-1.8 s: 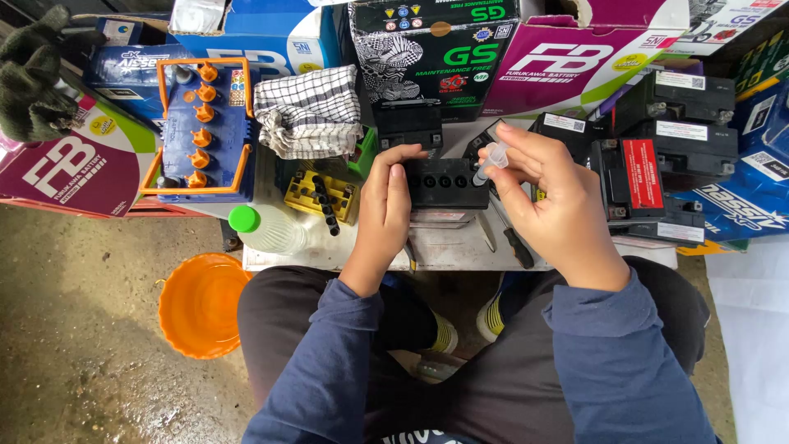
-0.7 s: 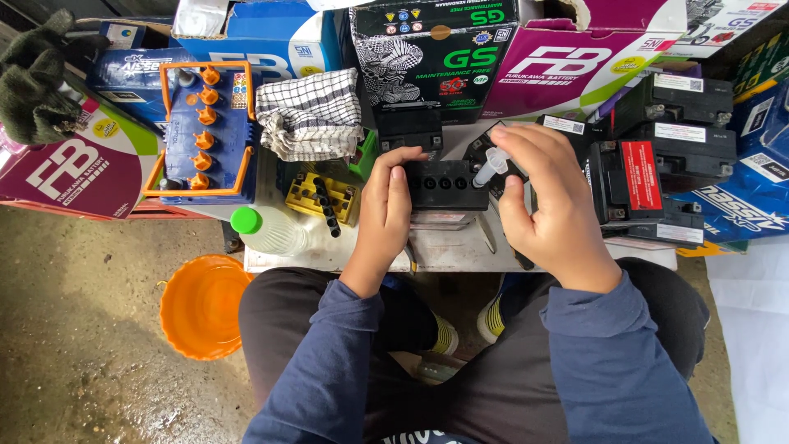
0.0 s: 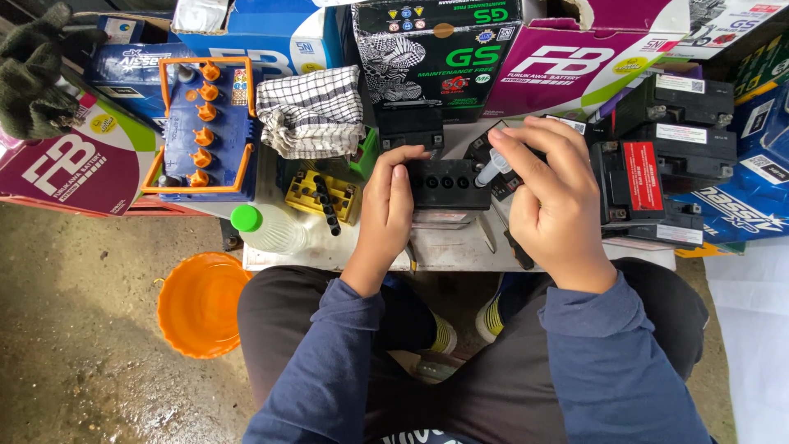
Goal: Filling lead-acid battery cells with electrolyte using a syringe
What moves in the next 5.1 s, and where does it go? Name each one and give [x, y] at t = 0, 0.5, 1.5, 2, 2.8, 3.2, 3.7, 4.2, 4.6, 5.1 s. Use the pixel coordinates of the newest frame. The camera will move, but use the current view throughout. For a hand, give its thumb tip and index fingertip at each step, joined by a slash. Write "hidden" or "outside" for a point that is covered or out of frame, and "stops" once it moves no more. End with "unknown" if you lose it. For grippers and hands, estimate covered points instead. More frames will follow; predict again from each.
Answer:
clear plastic syringe: [493, 168] [493, 168] [489, 169] [494, 167] [510, 156] [534, 141] [421, 216] [249, 319] [202, 345] [203, 323]
left hand: [398, 168]/[419, 151] [398, 169]/[419, 151] [398, 169]/[419, 150] [399, 167]/[420, 152] [399, 167]/[420, 152] [399, 168]/[416, 149] [409, 235]/[405, 197] [270, 303]/[249, 287] [209, 333]/[191, 314] [195, 349]/[172, 337]
right hand: [549, 170]/[496, 134] [546, 167]/[492, 137] [482, 179]/[483, 139] [485, 177]/[491, 138] [499, 168]/[516, 125] [519, 152]/[559, 104] [412, 217]/[420, 191] [271, 329]/[253, 322] [216, 350]/[202, 349] [218, 331]/[212, 328]

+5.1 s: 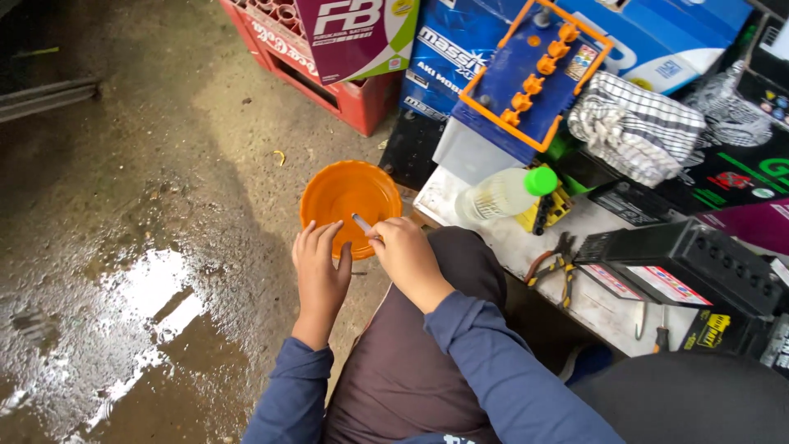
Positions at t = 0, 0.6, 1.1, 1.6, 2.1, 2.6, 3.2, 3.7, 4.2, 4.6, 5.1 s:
clear plastic syringe: [366, 227] [368, 212] [366, 200] [364, 198] [365, 203] [365, 205] [367, 205] [369, 206] [370, 208] [368, 205] [389, 204]
left hand: [347, 244]/[340, 222] [345, 225]/[344, 213] [366, 215]/[368, 202] [360, 213]/[368, 206] [357, 215]/[368, 206] [358, 222]/[366, 209] [359, 209]/[367, 202] [361, 211]/[368, 203] [364, 211]/[368, 204] [362, 208]/[367, 197] [364, 191]/[368, 184]
right hand: [373, 243]/[371, 236] [371, 224]/[372, 221] [372, 213]/[377, 208] [373, 211]/[377, 205] [374, 211]/[380, 207] [375, 212]/[382, 209] [375, 214]/[384, 212] [375, 219]/[386, 215] [377, 221]/[389, 217] [380, 219]/[390, 214] [401, 218]/[416, 204]

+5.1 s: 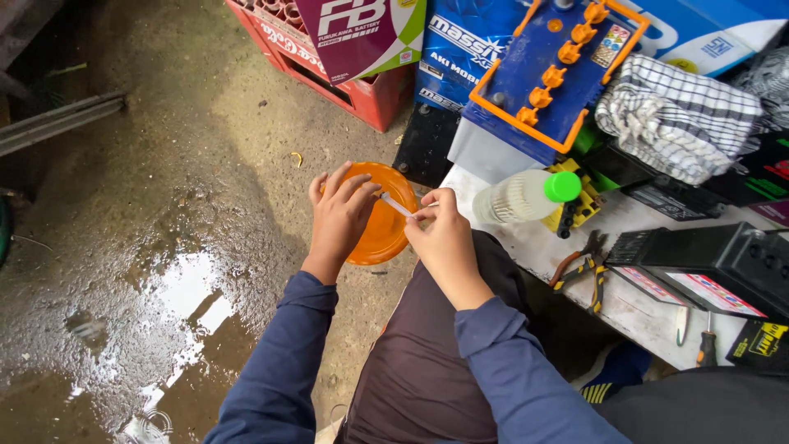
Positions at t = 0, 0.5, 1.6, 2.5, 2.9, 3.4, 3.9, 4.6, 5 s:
clear plastic syringe: [399, 207] [447, 211] outside outside outside outside outside outside outside
left hand: [374, 194]/[377, 187] [412, 204]/[422, 191] [742, 327]/[771, 282] outside outside stops
right hand: [412, 222]/[428, 206] [436, 244]/[447, 200] outside outside outside outside outside outside outside

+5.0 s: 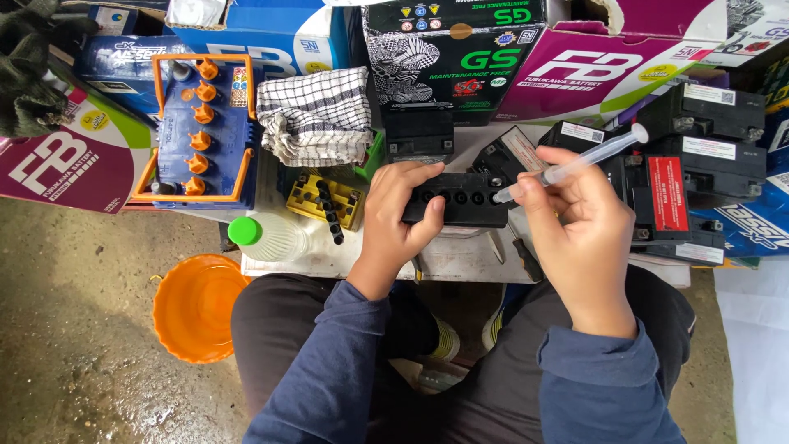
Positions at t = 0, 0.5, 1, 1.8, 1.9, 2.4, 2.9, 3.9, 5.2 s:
clear plastic syringe: [568, 165] [573, 165] [567, 166] [535, 173] [539, 174] [535, 175] [535, 176] [528, 181] [522, 184]
right hand: [526, 182]/[538, 156] [534, 176]/[544, 160] [524, 181]/[535, 166] [501, 187]/[509, 182] [504, 189]/[510, 182] [517, 196]/[583, 128] [520, 197]/[570, 139] [528, 203]/[556, 149] [558, 221]/[549, 154]

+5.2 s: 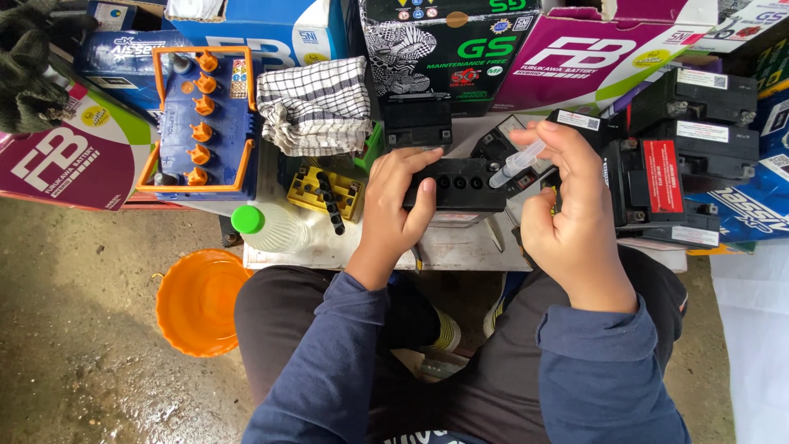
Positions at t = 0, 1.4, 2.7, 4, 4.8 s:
right hand: [554, 198]/[543, 129] [557, 201]/[536, 137] [558, 193]/[533, 141] [558, 193]/[526, 145] [555, 190]/[521, 150]

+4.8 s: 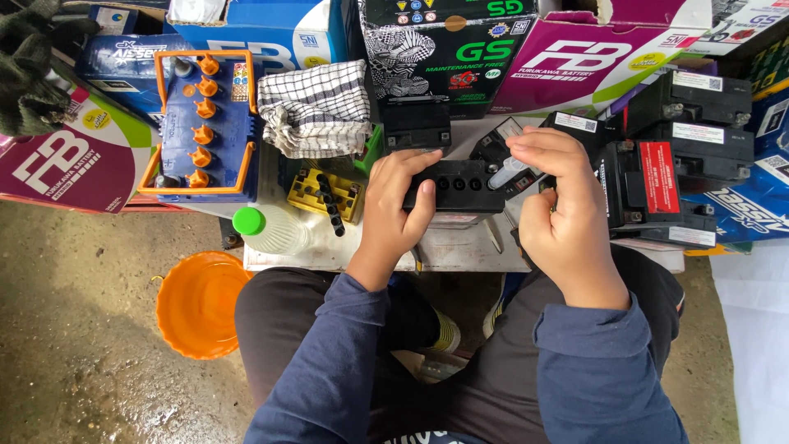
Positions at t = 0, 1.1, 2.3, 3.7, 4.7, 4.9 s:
clear plastic syringe: [509, 170] [507, 171] [527, 168] [240, 335] [226, 314] [236, 300]
left hand: [428, 181]/[439, 157] [429, 181]/[440, 157] [429, 183]/[440, 160] [261, 317]/[240, 302] [213, 340]/[193, 325] [209, 331]/[194, 317]
right hand: [552, 191]/[519, 151] [510, 173]/[520, 153] [538, 165]/[559, 147] [267, 344]/[253, 336] [238, 319]/[235, 317] [243, 304]/[242, 300]

